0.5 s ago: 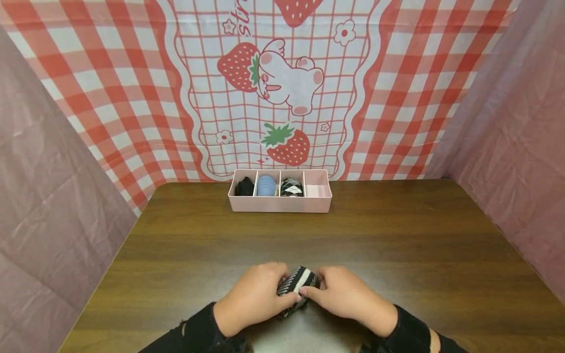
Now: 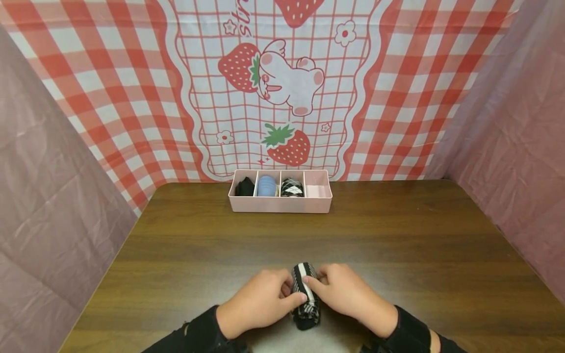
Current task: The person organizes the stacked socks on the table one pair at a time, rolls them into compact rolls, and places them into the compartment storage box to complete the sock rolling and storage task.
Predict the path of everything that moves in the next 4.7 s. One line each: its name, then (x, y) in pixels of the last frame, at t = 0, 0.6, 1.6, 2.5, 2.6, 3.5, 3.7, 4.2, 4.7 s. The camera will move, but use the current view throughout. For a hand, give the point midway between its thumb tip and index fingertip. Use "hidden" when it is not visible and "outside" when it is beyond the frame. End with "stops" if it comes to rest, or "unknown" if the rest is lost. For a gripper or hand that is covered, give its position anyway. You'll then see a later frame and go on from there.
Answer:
black and white striped sock roll: (305, 295) (312, 295) (312, 295) (312, 295) (311, 295) (312, 296) (315, 277) (318, 196) (316, 175)
left hand: (305, 294) (308, 296) (243, 190) (240, 177) stops
right hand: (315, 283) (314, 281) (314, 282) (315, 281) (314, 281) (314, 281) (318, 262) (323, 188) (321, 165)

